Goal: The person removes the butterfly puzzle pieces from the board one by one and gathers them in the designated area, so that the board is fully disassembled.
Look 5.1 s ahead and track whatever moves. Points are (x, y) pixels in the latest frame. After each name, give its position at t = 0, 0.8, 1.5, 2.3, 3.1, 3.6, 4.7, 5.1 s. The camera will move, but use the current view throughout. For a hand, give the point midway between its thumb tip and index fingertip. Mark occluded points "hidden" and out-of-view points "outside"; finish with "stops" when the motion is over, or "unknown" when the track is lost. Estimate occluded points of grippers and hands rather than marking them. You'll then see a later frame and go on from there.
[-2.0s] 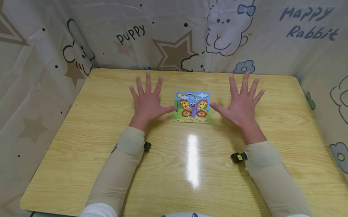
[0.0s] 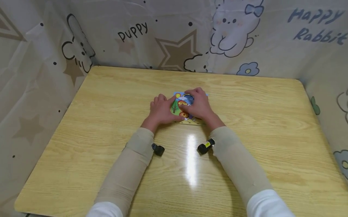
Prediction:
puzzle piece with yellow sun: (180, 98) (176, 97) (177, 97) (176, 97) (177, 97) (178, 96) (181, 93) (190, 90)
right hand: (181, 100) (177, 100) (177, 99) (182, 97) (182, 97) (179, 98) (183, 94) (191, 92)

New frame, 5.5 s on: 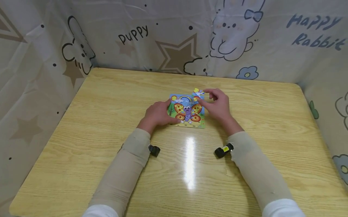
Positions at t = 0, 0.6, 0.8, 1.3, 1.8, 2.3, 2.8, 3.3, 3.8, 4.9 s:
puzzle piece with yellow sun: (198, 94) (210, 95) (213, 96) (215, 99) stops
right hand: (199, 96) (212, 98) (214, 99) (217, 100) (217, 101) (217, 101) (215, 98) (207, 101) (196, 100) (187, 100)

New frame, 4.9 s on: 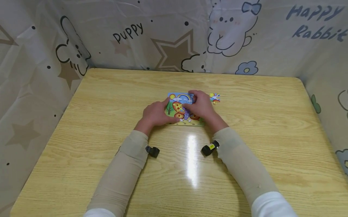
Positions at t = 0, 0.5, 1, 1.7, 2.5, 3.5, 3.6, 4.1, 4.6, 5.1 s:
puzzle piece with rainbow: (185, 98) (185, 98) (185, 98) (185, 98) (185, 98) (184, 101) (183, 101) stops
right hand: (185, 98) (185, 100) (185, 100) (186, 100) (186, 100) (184, 101) (183, 102) stops

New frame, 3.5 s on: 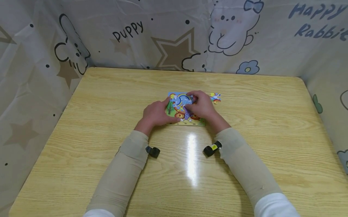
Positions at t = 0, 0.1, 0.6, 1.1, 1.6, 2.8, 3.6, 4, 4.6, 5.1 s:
puzzle piece with rainbow: (184, 101) (184, 101) (179, 102) (180, 102) (181, 101) (205, 98) (221, 98) (228, 98) stops
right hand: (185, 101) (183, 102) (182, 103) (180, 104) (182, 103) (208, 101) (224, 100) (230, 100) stops

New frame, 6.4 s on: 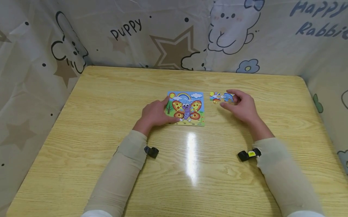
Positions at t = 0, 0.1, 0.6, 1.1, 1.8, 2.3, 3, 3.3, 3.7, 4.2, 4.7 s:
puzzle piece with white cloud: (197, 97) (197, 97) (197, 97) (197, 97) (197, 97) (197, 97) (196, 99) (196, 99) (196, 100) (196, 100) (201, 107)
right hand: (222, 98) (218, 99) (205, 100) (195, 99) (195, 101) (196, 102) (194, 102) (195, 102) (194, 103) (194, 103) (202, 109)

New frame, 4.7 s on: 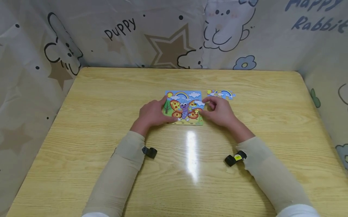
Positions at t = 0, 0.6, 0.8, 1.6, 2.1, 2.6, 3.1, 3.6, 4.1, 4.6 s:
puzzle piece with white cloud: (198, 105) (210, 108) (216, 109) (236, 107) (243, 102) (243, 96) stops
right hand: (200, 107) (211, 109) (216, 110) (236, 108) (242, 102) (243, 97) (242, 96) (242, 95) (243, 94) (238, 96)

